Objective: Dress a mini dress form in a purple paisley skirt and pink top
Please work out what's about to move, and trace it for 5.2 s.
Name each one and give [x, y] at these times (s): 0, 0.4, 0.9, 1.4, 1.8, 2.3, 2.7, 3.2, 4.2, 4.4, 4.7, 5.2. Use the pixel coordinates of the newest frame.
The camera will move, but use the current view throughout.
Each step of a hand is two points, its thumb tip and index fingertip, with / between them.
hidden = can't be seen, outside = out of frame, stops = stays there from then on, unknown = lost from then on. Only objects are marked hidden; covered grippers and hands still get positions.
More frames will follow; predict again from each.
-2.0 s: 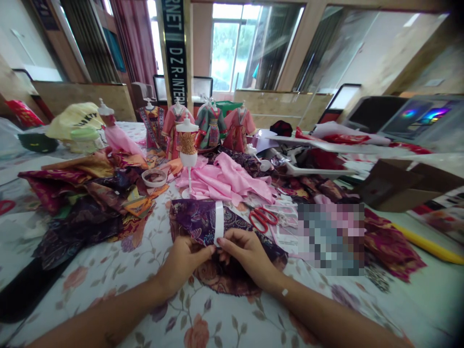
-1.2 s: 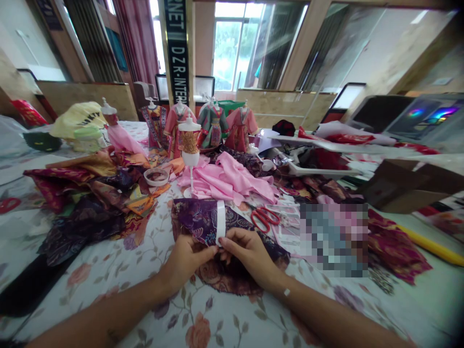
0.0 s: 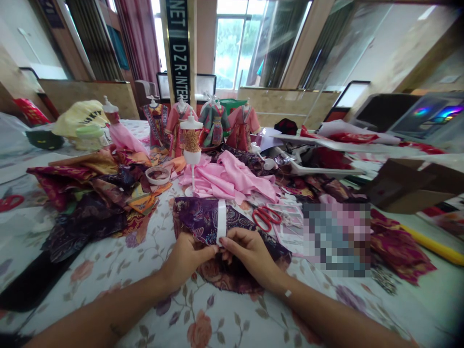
purple paisley skirt fabric: [219, 241] [220, 241] [218, 239] [218, 239] [218, 240] [219, 240] [220, 240] [220, 240] [218, 239] [218, 239] [218, 239] [227, 247]
white tape backing strip: [222, 221] [222, 221] [222, 220] [220, 219] [219, 219] [223, 221] [224, 221] [224, 221] [222, 220] [222, 220] [222, 220] [235, 210]
left hand: [220, 245]/[222, 249] [220, 247]/[223, 250] [218, 245]/[219, 249] [219, 246]/[219, 252] [218, 243]/[218, 248] [220, 249]/[225, 249] [219, 249]/[224, 251] [223, 249]/[228, 251] [219, 247]/[219, 253] [219, 247]/[219, 253] [219, 247]/[219, 252] [220, 267]/[225, 251]
right hand: [220, 238]/[224, 248] [220, 237]/[226, 248] [231, 245]/[222, 242] [228, 246]/[215, 243] [228, 239]/[222, 237] [220, 240]/[227, 251] [221, 238]/[227, 250] [221, 238]/[229, 249] [228, 244]/[220, 246] [227, 247]/[220, 243] [229, 243]/[223, 243] [245, 192]/[241, 195]

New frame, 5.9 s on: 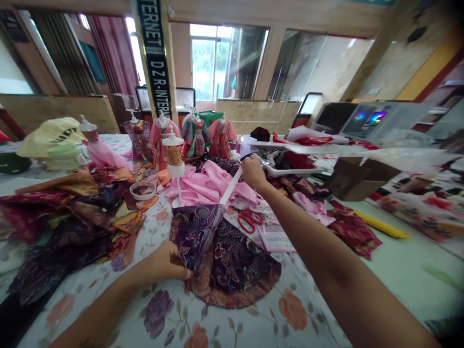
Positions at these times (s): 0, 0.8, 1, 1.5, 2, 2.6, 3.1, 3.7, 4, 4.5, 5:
white tape backing strip: [231, 187] [300, 186] [299, 187] [296, 190] stops
left hand: [194, 274]/[197, 274] [190, 283]/[201, 265] [184, 280]/[198, 241] [188, 275]/[196, 236] [183, 274]/[176, 218] [177, 241]/[184, 240] [179, 250]/[189, 243] [174, 265]/[188, 243] [177, 260]/[189, 242] [189, 232]/[201, 224] [197, 234]/[203, 223]
right hand: [245, 164]/[243, 165] [328, 171]/[333, 171] unknown

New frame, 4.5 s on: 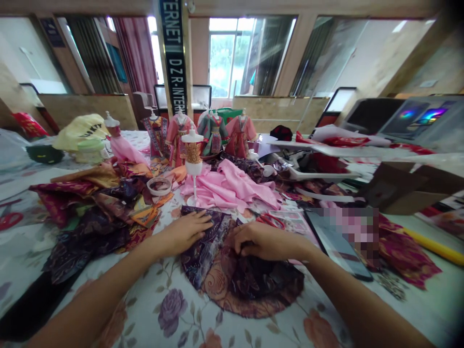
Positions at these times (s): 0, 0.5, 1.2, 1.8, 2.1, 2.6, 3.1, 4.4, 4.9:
purple paisley skirt fabric: [236, 263] [236, 260] [225, 274] [224, 273] [221, 278] [221, 283] [223, 297] stops
left hand: [204, 233]/[216, 226] [211, 236]/[218, 225] [208, 256]/[205, 248] [205, 265]/[203, 266] [201, 258]/[197, 258] [205, 258]/[197, 254] [199, 282]/[193, 284] [185, 271]/[209, 260] [188, 274]/[209, 258]
right hand: [244, 251]/[238, 258] [239, 241]/[238, 244] [219, 251]/[212, 260] [214, 250]/[210, 252] [228, 252]/[233, 244] [223, 272]/[221, 251] [211, 288]/[213, 287] [207, 276]/[215, 284] [207, 285]/[221, 289]

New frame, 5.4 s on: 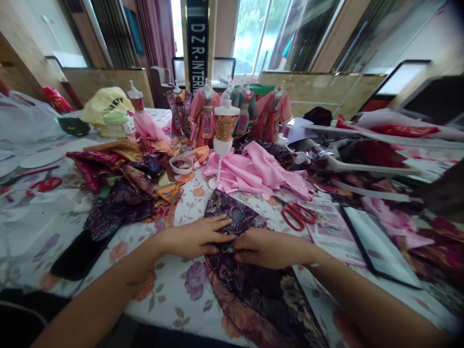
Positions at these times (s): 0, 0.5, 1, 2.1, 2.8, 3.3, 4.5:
purple paisley skirt fabric: [251, 276] [251, 276] [250, 275] [251, 270] [253, 268] [252, 264] [248, 261]
left hand: [216, 252]/[235, 239] [223, 262]/[237, 238] [220, 269]/[238, 237] [219, 265]/[241, 258] [222, 271]/[244, 253] [217, 272]/[242, 249] [230, 249]/[250, 248]
right hand: [239, 257]/[247, 267] [239, 257]/[243, 265] [240, 257]/[245, 263] [245, 243]/[248, 244] [246, 244]/[251, 240] [269, 242]/[273, 238] [267, 238]/[265, 237]

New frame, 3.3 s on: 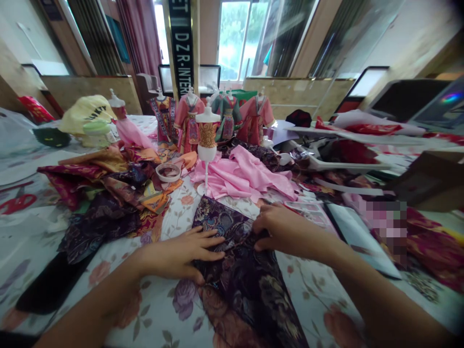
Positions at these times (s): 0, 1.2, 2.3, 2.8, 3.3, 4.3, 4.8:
left hand: [206, 285]/[230, 257] [218, 259]/[238, 255] [215, 264]/[235, 255] [215, 264]/[233, 258] [231, 255]/[226, 257] [232, 269]/[249, 250] [238, 260]/[240, 259]
right hand: [257, 247]/[261, 243] [255, 243]/[253, 242] [246, 235]/[255, 239] [244, 235]/[250, 237] [244, 234]/[249, 236] [256, 233]/[257, 226] [252, 232]/[251, 228]

